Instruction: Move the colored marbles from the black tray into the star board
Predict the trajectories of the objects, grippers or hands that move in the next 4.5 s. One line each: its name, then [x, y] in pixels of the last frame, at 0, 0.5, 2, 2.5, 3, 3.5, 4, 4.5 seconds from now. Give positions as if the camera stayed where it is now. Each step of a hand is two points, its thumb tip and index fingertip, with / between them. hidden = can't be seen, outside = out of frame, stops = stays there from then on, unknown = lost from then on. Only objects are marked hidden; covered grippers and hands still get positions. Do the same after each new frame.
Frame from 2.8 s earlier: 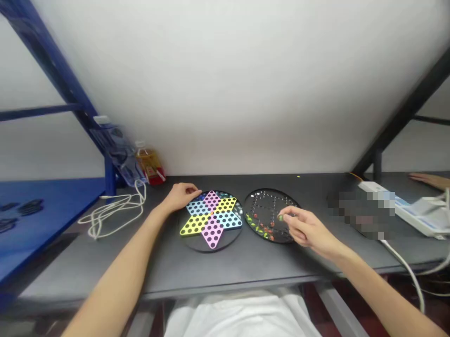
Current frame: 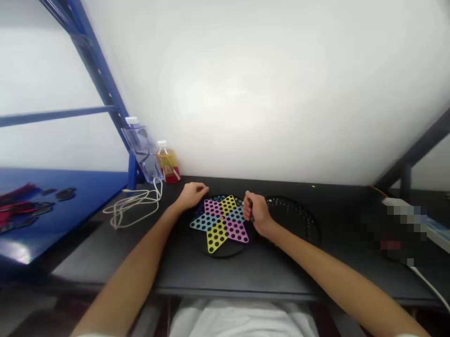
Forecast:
bunch of green marbles: [250, 212] [249, 227] [249, 209] stops
bunch of red marbles: [279, 239] [279, 239] [279, 239] [279, 239] [279, 239] [279, 239] [278, 231] [294, 211]
right hand: [246, 192]/[251, 205] [246, 192]/[247, 207] [274, 204]/[271, 205] [279, 201]/[280, 201] [289, 236]/[285, 231] [293, 197]/[296, 206] [277, 238]/[274, 235] [289, 200]/[294, 211]

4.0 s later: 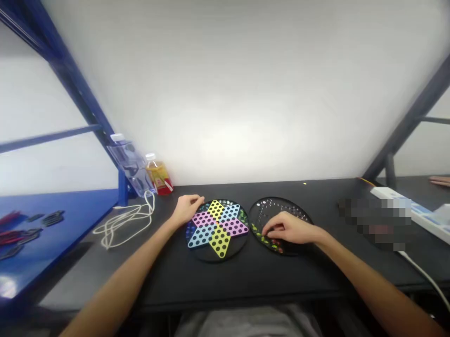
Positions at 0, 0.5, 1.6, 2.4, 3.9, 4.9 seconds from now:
bunch of red marbles: [271, 234] [285, 212] [287, 211] [277, 231] hidden [240, 214]
left hand: [204, 199]/[203, 205] [204, 199]/[204, 206] [205, 200]/[203, 207] [205, 200]/[203, 207] [190, 219]/[202, 205] [195, 207]/[202, 208]
right hand: [270, 241]/[269, 238] [279, 202]/[286, 212] [284, 201]/[285, 211] [274, 237]/[274, 235] [283, 202]/[292, 213] [233, 200]/[238, 210]

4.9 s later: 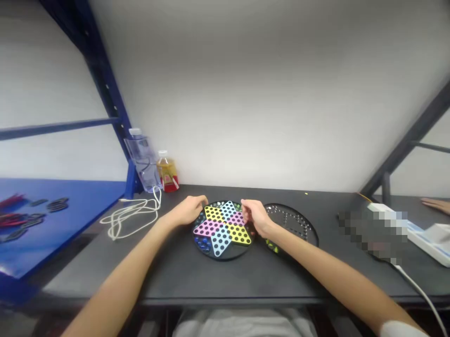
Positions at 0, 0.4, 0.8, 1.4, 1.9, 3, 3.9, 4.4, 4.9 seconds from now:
bunch of red marbles: [247, 216] [249, 224] stops
bunch of yellow marbles: [271, 246] [271, 246] [271, 246] [271, 246] [271, 246] [271, 246] [272, 241] [280, 212] [272, 233]
right hand: [242, 201]/[246, 212] [242, 202]/[246, 212] [259, 205]/[258, 209] [264, 219]/[261, 218] [262, 223]/[265, 223] [265, 237]/[264, 236] [268, 239]/[269, 236] [276, 198]/[278, 212] [269, 243]/[268, 237]

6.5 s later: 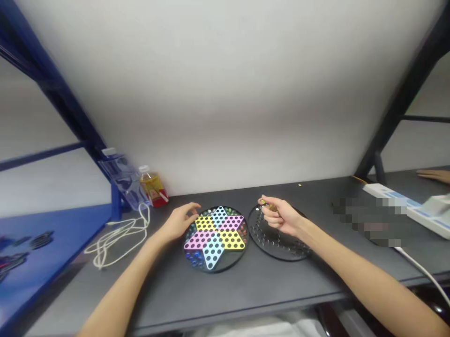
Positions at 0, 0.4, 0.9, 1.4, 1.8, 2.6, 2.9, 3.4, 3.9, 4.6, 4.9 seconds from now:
bunch of yellow marbles: [270, 206] [268, 208] [242, 218] [241, 232] [246, 240] stops
single yellow marble: hidden hidden hidden hidden [225, 246] [225, 246] [225, 248] [226, 251] [244, 244] hidden hidden
left hand: [199, 216]/[201, 209] [188, 236]/[197, 207] [187, 244]/[198, 214] [189, 245]/[202, 214] [190, 247]/[202, 214] [213, 261]/[215, 249] [220, 279]/[222, 269] [228, 257]/[228, 254] [242, 247]/[245, 246] [208, 212]/[209, 209] [200, 215]/[198, 217]
right hand: [264, 197]/[264, 206] [262, 197]/[270, 210] [238, 202]/[245, 217] [241, 202]/[238, 216] [234, 211]/[235, 219] [244, 238]/[248, 235] [246, 224]/[248, 226] [251, 238]/[253, 234] [251, 221]/[252, 222] [270, 204]/[273, 204] [285, 205]/[287, 201]

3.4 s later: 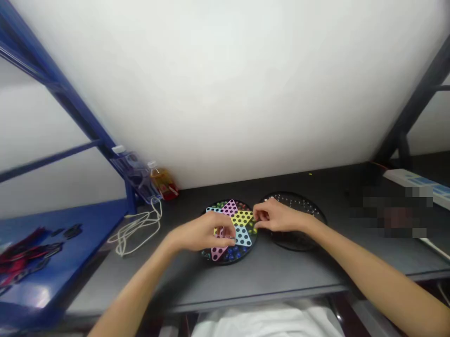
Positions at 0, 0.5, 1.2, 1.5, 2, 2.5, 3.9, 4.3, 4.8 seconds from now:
round black tray lid with printed game face: [293, 221] [293, 221] [293, 221] [293, 221] [291, 222] [292, 208] [249, 219] stops
single yellow marble: [233, 241] [251, 233] hidden hidden hidden hidden hidden hidden hidden
left hand: [234, 246]/[234, 243] [249, 237]/[252, 235] [214, 203]/[216, 200] [207, 207]/[205, 208] [208, 212]/[197, 220] [207, 213]/[198, 223] [224, 215]/[218, 221] [225, 221]/[217, 223] [223, 224]/[215, 225]
right hand: [257, 227]/[259, 224] [257, 211]/[259, 213] [277, 194]/[280, 194] [293, 194]/[295, 190] [294, 194]/[299, 195] [297, 175]/[300, 177] [257, 204]/[258, 203] [266, 202]/[275, 203] [264, 206]/[278, 211]

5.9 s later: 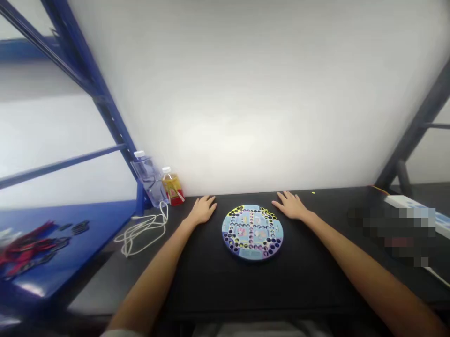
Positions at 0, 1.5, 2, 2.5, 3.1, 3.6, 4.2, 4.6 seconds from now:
left hand: [217, 204]/[216, 197] [219, 206]/[216, 198] [219, 206]/[216, 198] [219, 206]/[216, 198] [219, 206]/[216, 198] [219, 206]/[217, 198] [220, 206]/[217, 198] [226, 204]/[228, 204]

